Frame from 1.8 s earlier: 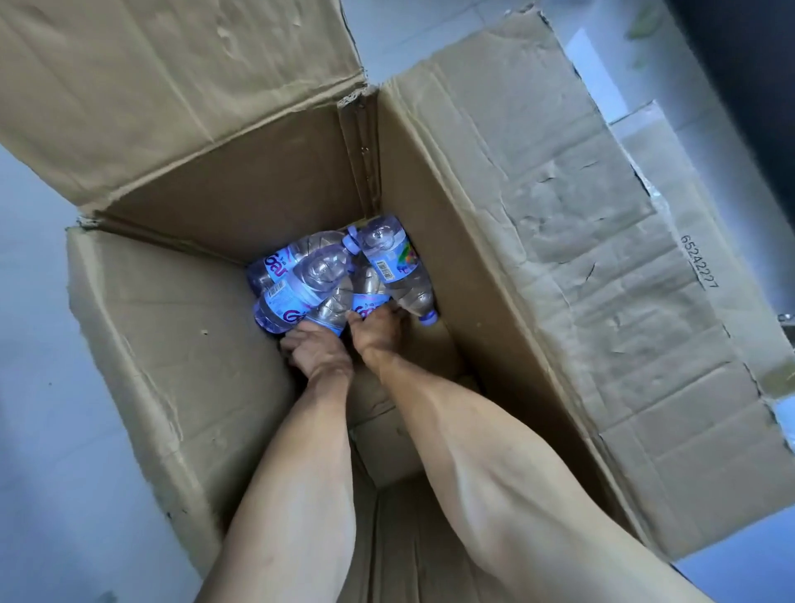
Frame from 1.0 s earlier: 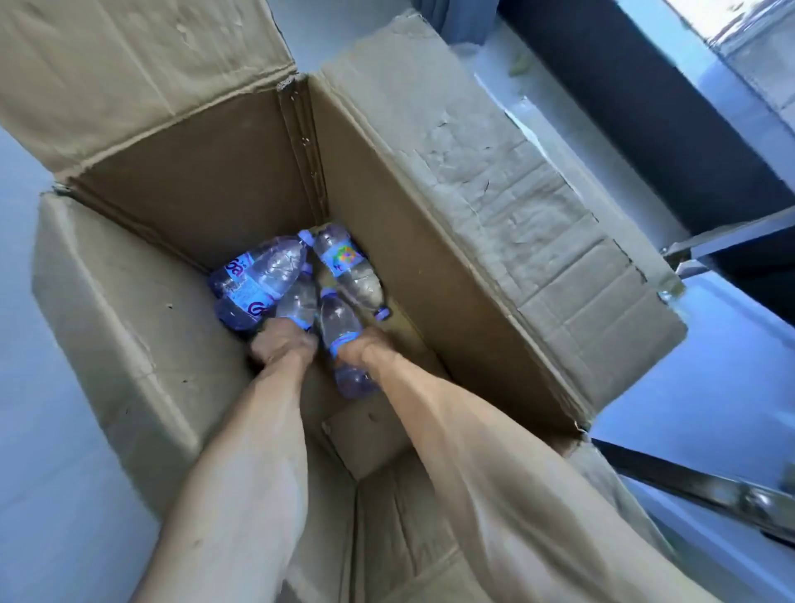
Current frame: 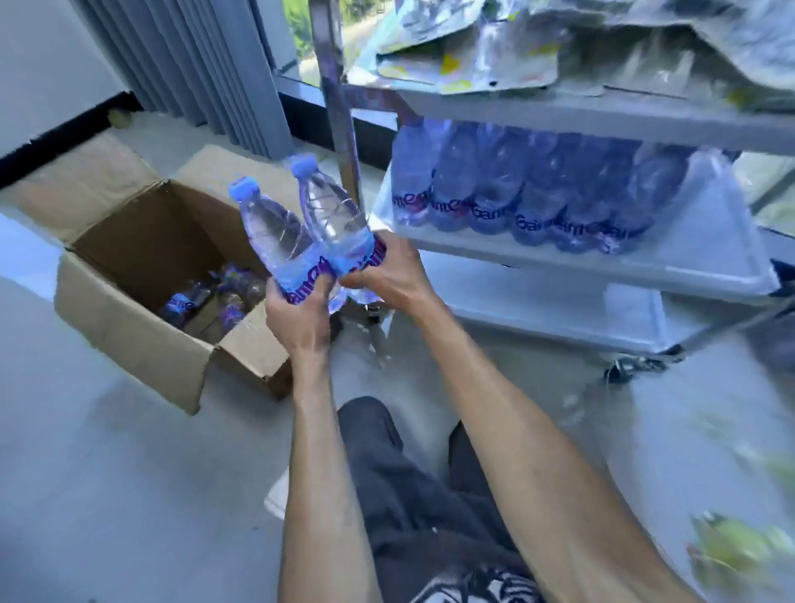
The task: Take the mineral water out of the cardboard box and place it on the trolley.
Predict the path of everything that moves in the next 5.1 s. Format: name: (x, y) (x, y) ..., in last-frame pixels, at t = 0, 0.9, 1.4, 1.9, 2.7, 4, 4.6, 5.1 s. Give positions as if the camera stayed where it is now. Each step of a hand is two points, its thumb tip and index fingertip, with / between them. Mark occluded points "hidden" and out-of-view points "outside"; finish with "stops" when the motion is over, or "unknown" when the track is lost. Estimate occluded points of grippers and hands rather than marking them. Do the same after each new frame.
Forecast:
clear water bottle with blue label: (338, 230) (667, 302) (725, 319) (746, 230) (694, 197) (677, 180) (696, 204) (696, 204)
clear water bottle with blue label: (286, 246) (566, 268) (627, 277) (611, 264) (586, 251) (564, 227) (572, 253) (650, 236)
left hand: (329, 273)/(307, 267) (574, 297)/(580, 290) (637, 282)/(645, 284) (626, 279)/(610, 268) (594, 268)/(584, 244) (567, 244)/(563, 223) (580, 273)/(577, 247) (656, 234)/(648, 237)
right hand: (347, 284)/(351, 257) (639, 307)/(637, 301) (722, 302)/(693, 305) (708, 232)/(744, 236) (661, 227)/(683, 215) (648, 209)/(682, 205) (657, 258)/(674, 247) (613, 270)/(635, 252)

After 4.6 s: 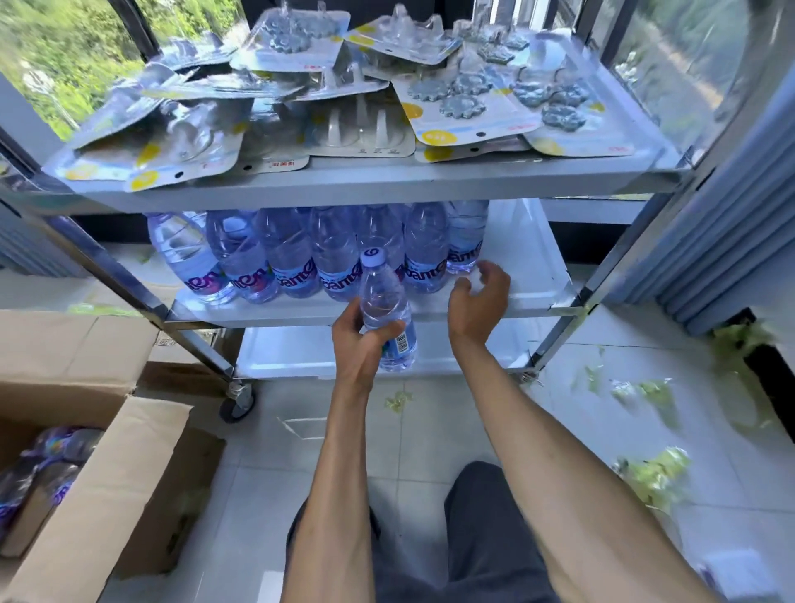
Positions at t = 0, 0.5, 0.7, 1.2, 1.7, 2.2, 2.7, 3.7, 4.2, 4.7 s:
clear water bottle with blue label: (386, 311) (448, 292) (464, 302) (498, 261) (479, 254) (477, 248) (474, 244) (470, 234) (473, 243) (474, 248)
left hand: (399, 329)/(389, 302) (439, 278)/(438, 278) (414, 281)/(430, 286) (404, 293)/(379, 288) (412, 308)/(372, 296) (412, 308)/(371, 295) (413, 307)/(374, 295) (412, 303)/(372, 292) (398, 309)/(376, 292) (284, 349)/(292, 348)
right hand: (465, 283)/(475, 266) (419, 325)/(437, 293) (426, 315)/(459, 290) (468, 279)/(507, 244) (450, 274)/(501, 250) (446, 280)/(485, 260) (454, 282)/(482, 254) (499, 221)/(478, 218) (466, 287)/(479, 267) (375, 327)/(372, 322)

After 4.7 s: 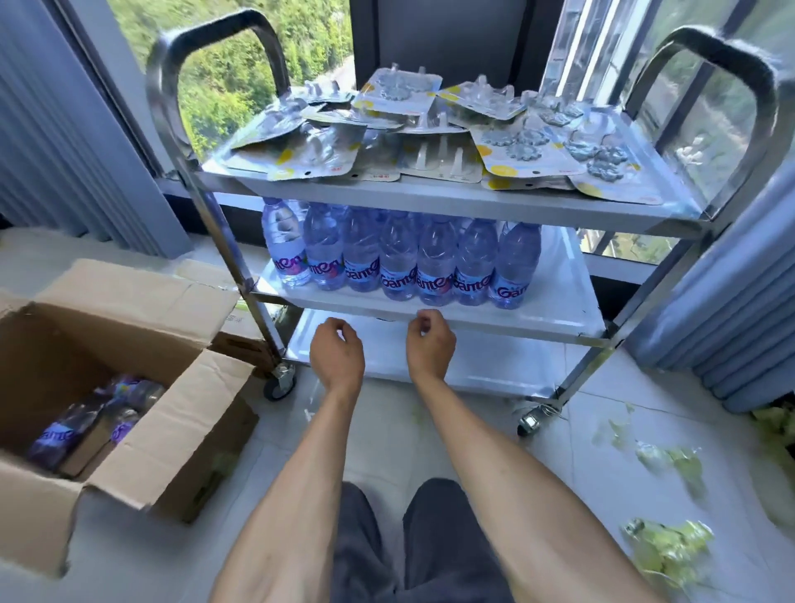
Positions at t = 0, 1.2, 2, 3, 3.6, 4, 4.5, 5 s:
clear water bottle with blue label: (122, 426) (122, 426) (116, 434) (100, 363) (298, 347) (396, 372) (396, 394) (440, 356)
clear water bottle with blue label: (134, 392) (134, 392) (121, 395) (113, 345) (377, 391) (486, 446) (474, 447) (524, 355)
left hand: (340, 326)/(345, 328) (90, 412)/(81, 424) (126, 442)/(97, 451) (117, 374)/(97, 381) (304, 409)/(303, 374) (413, 420)/(425, 389) (403, 408)/(424, 410) (453, 368)/(441, 354)
right hand: (418, 322)/(415, 318) (125, 386)/(136, 383) (130, 418)/(152, 399) (128, 347)/(127, 333) (419, 331)/(386, 326) (523, 370)/(495, 383) (501, 385)/(481, 380) (525, 325)/(536, 323)

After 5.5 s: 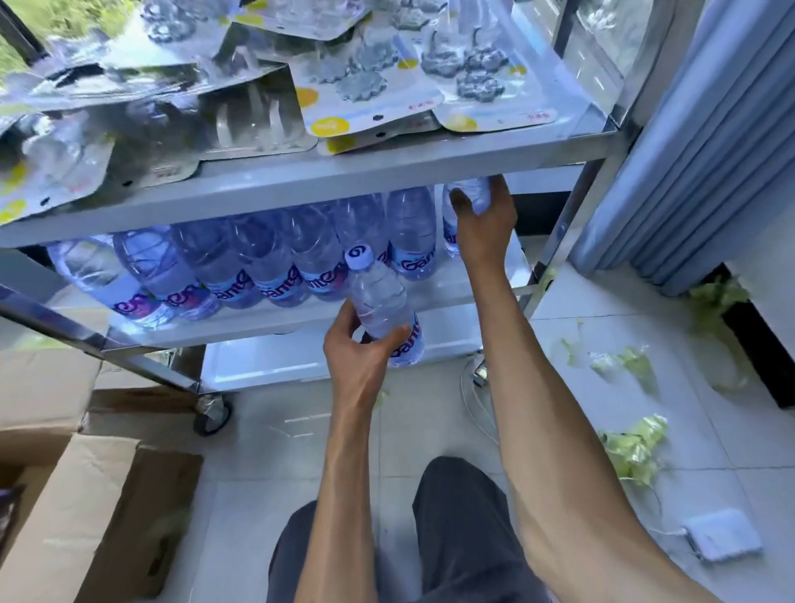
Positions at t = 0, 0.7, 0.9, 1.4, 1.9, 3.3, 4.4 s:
clear water bottle with blue label: (385, 307) (393, 273) (439, 262) (461, 230) (463, 225) hidden hidden
left hand: (403, 330)/(381, 300) (407, 301)/(376, 269) (396, 268)/(397, 263) (390, 301)/(379, 300) (394, 299)/(379, 296) outside outside
right hand: (456, 194)/(476, 171) (396, 322)/(403, 269) (421, 296)/(454, 256) (438, 257)/(476, 227) (437, 251)/(478, 218) outside (120, 519)/(127, 489)

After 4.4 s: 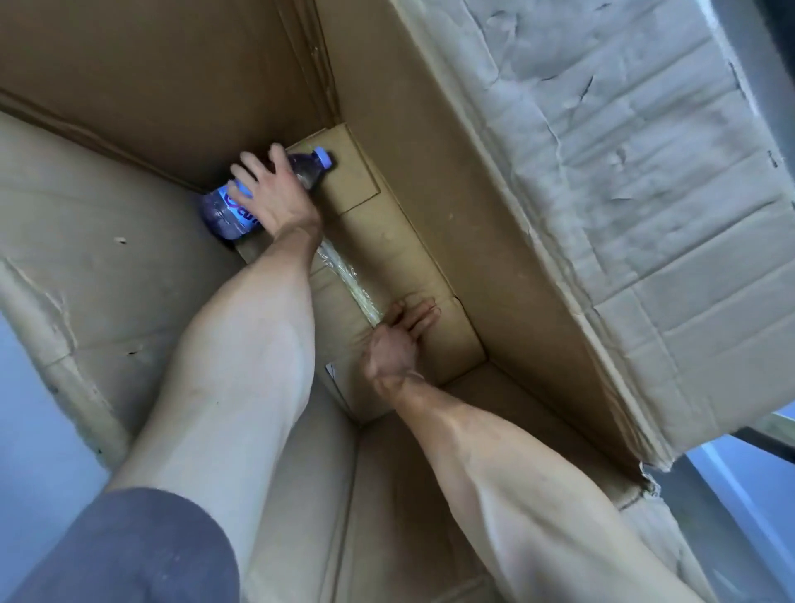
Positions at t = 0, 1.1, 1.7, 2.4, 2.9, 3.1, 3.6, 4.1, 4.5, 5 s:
clear water bottle with blue label: (263, 194) (466, 514) hidden hidden outside hidden outside outside outside outside
left hand: (275, 182)/(271, 161) (530, 488)/(445, 434) unknown
right hand: (387, 336)/(409, 303) (517, 483)/(484, 444) unknown

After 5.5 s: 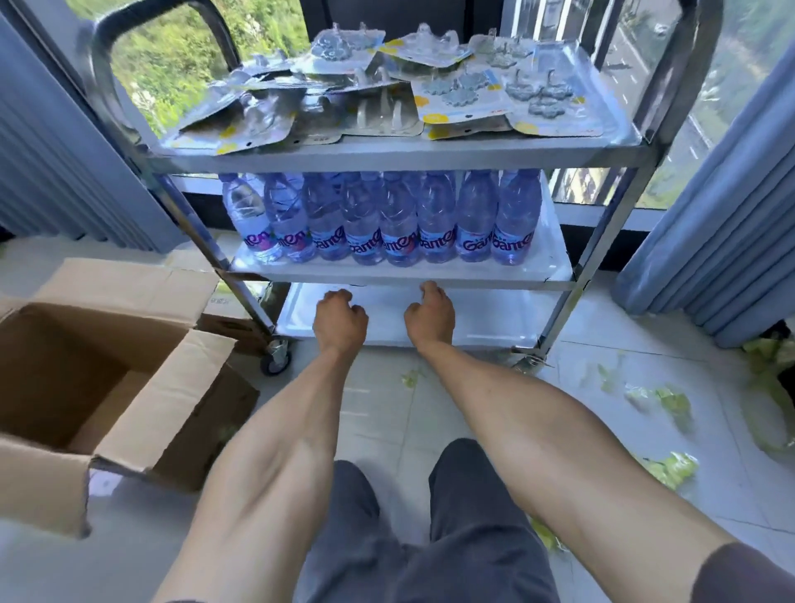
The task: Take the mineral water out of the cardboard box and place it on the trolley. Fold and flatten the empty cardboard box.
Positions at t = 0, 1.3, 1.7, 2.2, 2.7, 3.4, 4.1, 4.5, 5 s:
left hand: (354, 307)/(348, 296) (111, 391)/(109, 400) (119, 365)/(118, 372) (69, 331)/(71, 332) outside outside outside outside outside
right hand: (418, 303)/(423, 287) (138, 366)/(136, 360) (144, 356)/(147, 353) (124, 318)/(123, 317) outside outside outside outside outside

